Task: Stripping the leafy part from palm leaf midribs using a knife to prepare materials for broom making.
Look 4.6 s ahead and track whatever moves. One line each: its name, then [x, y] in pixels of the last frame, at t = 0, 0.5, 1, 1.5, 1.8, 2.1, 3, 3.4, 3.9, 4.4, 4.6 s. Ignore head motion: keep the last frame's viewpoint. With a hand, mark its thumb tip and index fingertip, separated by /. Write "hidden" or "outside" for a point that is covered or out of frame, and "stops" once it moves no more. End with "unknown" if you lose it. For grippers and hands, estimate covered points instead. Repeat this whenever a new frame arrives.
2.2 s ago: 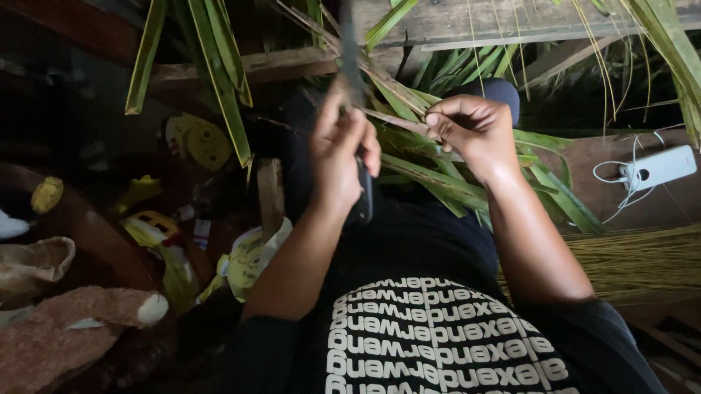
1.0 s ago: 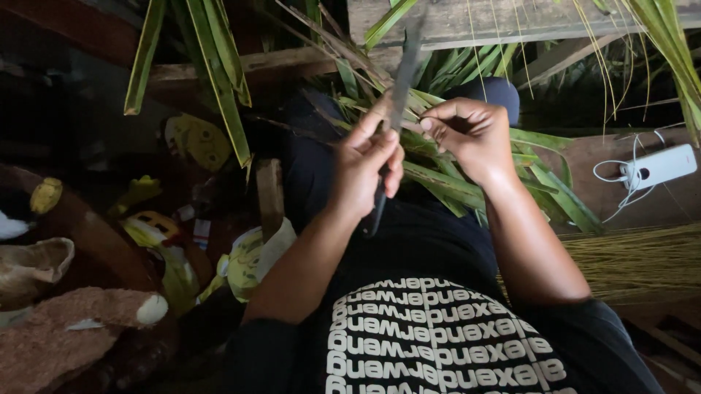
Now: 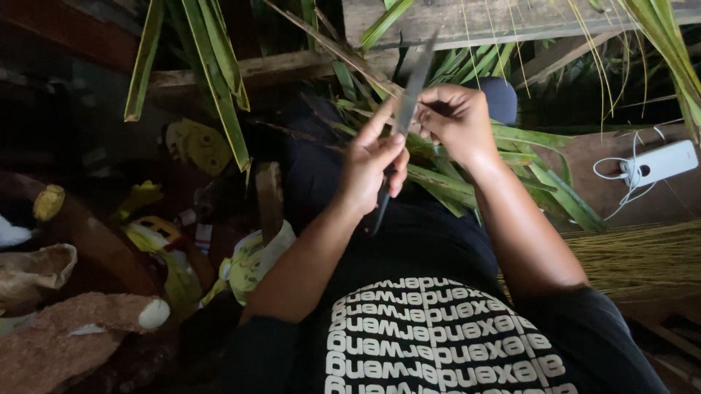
black-handled knife: [400, 129] [382, 114] [352, 106] [405, 130] [400, 124] [366, 108] [406, 134] [402, 133] [390, 126] [367, 113] [384, 119]
left hand: [401, 137]/[391, 96] [381, 121]/[374, 86] [353, 110]/[339, 76] [405, 140]/[399, 98] [396, 133]/[393, 101] [366, 112]/[358, 78] [410, 143]/[396, 99] [401, 144]/[395, 107] [390, 136]/[382, 98] [367, 123]/[352, 84] [385, 128]/[373, 87]

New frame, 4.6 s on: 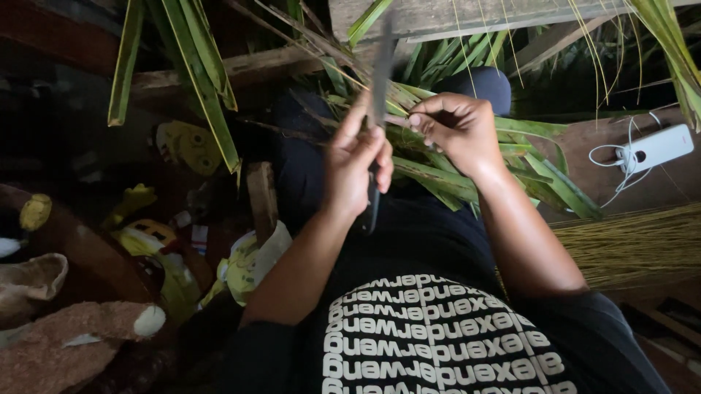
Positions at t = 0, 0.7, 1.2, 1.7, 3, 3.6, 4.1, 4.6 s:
black-handled knife: [377, 120] [386, 124] [412, 139] [409, 138] [405, 149] [381, 129] [368, 120] [384, 123]
thin palm leaf midrib: [383, 100] [381, 102] [396, 101] [394, 102] [393, 107] [386, 108] [389, 114] [391, 107]
left hand: [378, 129]/[365, 88] [386, 131]/[381, 98] [408, 149]/[401, 106] [409, 144]/[402, 108] [404, 159]/[398, 117] [380, 139]/[371, 102] [368, 129]/[358, 93] [384, 132]/[373, 96]
right hand: [414, 121]/[414, 116] [414, 122]/[415, 119] [427, 120]/[423, 115] [421, 121]/[421, 117] [420, 129]/[420, 121] [416, 130]/[415, 125] [423, 134]/[423, 131] [425, 129]/[424, 128]

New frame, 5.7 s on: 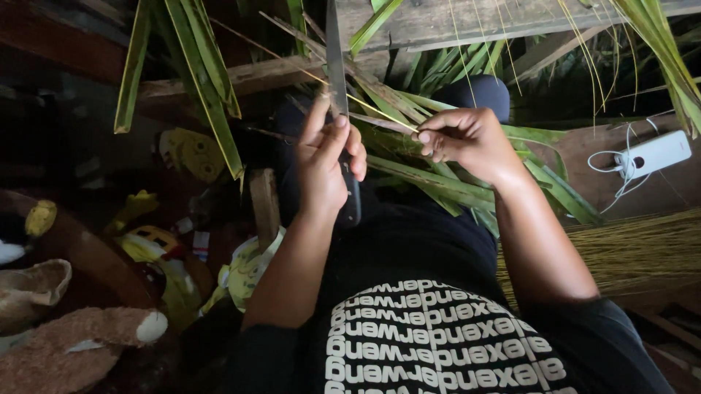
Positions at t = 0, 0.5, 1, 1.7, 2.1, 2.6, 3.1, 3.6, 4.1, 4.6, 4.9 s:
black-handled knife: [341, 113] [407, 147] [397, 140] [399, 140] [389, 133] [391, 136] [381, 135] [399, 142] [352, 118] [386, 138] [339, 124]
left hand: [340, 122]/[325, 83] [408, 155]/[399, 110] [395, 148]/[391, 115] [402, 145]/[389, 105] [388, 141]/[380, 104] [394, 145]/[384, 108] [383, 143]/[369, 107] [401, 149]/[390, 110] [353, 124]/[341, 92] [387, 143]/[378, 108] [340, 130]/[325, 101]

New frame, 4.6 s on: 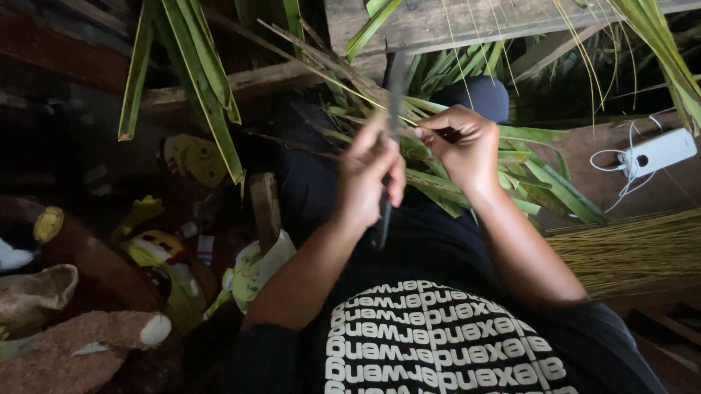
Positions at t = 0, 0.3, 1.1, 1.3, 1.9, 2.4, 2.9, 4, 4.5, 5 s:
black-handled knife: [392, 137] [345, 122] [396, 145] [383, 137] [371, 131] [369, 133] [408, 162] [393, 148] [386, 138] [396, 141]
thin palm leaf midrib: [389, 112] [392, 112] [487, 117] [452, 126] [461, 161] [447, 184] [436, 166] [473, 191] [471, 203] [490, 202]
left hand: [393, 142]/[385, 107] [346, 128]/[331, 98] [397, 152]/[392, 110] [383, 145]/[377, 110] [371, 139]/[368, 108] [370, 138]/[367, 107] [407, 171]/[403, 130] [391, 155]/[384, 122] [383, 144]/[381, 119] [394, 153]/[396, 128]
right hand: [422, 133]/[421, 128] [419, 133]/[424, 125] [441, 121]/[443, 122] [427, 139]/[423, 140] [429, 147]/[427, 141] [412, 156]/[407, 149] [416, 156]/[412, 161] [416, 147]/[407, 144] [417, 157]/[408, 159] [419, 160]/[413, 160]

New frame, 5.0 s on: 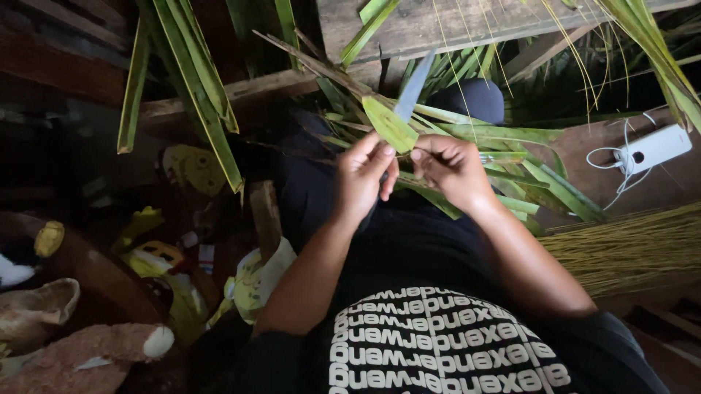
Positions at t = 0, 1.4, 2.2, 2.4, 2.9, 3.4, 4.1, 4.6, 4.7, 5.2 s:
black-handled knife: [392, 137] [367, 140] [366, 137] [398, 149] [404, 161] [404, 160] [372, 130] [398, 147] [394, 143] [367, 120]
thin palm leaf midrib: [487, 197] [505, 187] [486, 185] [471, 198] [443, 178] [443, 177] [451, 186] [469, 197] [469, 200] [463, 195]
left hand: [390, 149]/[392, 124] [364, 136]/[377, 114] [367, 139]/[345, 101] [395, 158]/[388, 122] [406, 168]/[399, 123] [403, 170]/[396, 128] [373, 136]/[367, 106] [399, 154]/[391, 120] [394, 149]/[388, 116] [368, 126]/[355, 94]
right hand: [415, 156]/[409, 156] [442, 155]/[433, 149] [440, 142]/[431, 132] [418, 145]/[411, 139] [415, 148]/[408, 145] [417, 147]/[408, 143] [415, 150]/[409, 144] [410, 142]/[403, 136] [411, 144]/[403, 138] [412, 156]/[405, 152]

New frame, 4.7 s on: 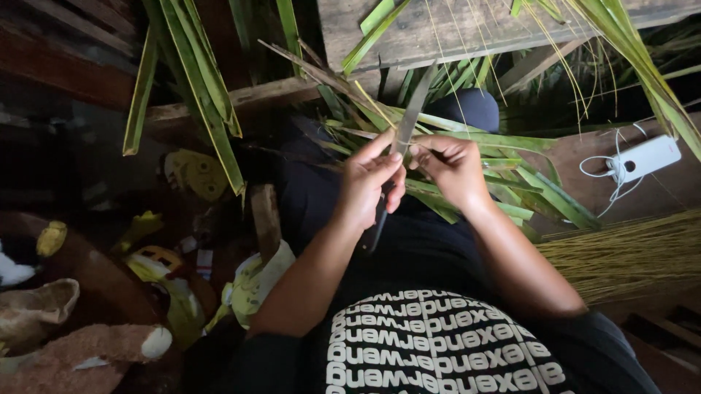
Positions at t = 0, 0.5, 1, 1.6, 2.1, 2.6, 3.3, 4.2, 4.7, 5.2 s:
black-handled knife: [399, 151] [373, 128] [357, 127] [393, 144] [375, 134] [368, 133] [419, 168] [357, 139] [398, 157] [338, 156]
thin palm leaf midrib: [471, 208] [466, 203] [466, 197] [478, 200] [468, 198] [469, 198] [485, 206] [481, 201] [484, 210] [506, 222]
left hand: [398, 156]/[394, 124] [374, 134]/[362, 103] [357, 131]/[344, 98] [393, 153]/[389, 121] [378, 139]/[365, 105] [369, 138]/[353, 103] [418, 178]/[408, 131] [357, 142]/[348, 111] [399, 166]/[398, 140] [334, 144]/[335, 128]
right hand: [415, 152]/[408, 146] [416, 164]/[409, 159] [425, 162]/[419, 157] [423, 158]/[417, 154] [420, 162]/[414, 159] [421, 166]/[417, 163] [434, 158]/[426, 153] [433, 165]/[426, 161] [423, 165]/[419, 161] [428, 178]/[421, 175]

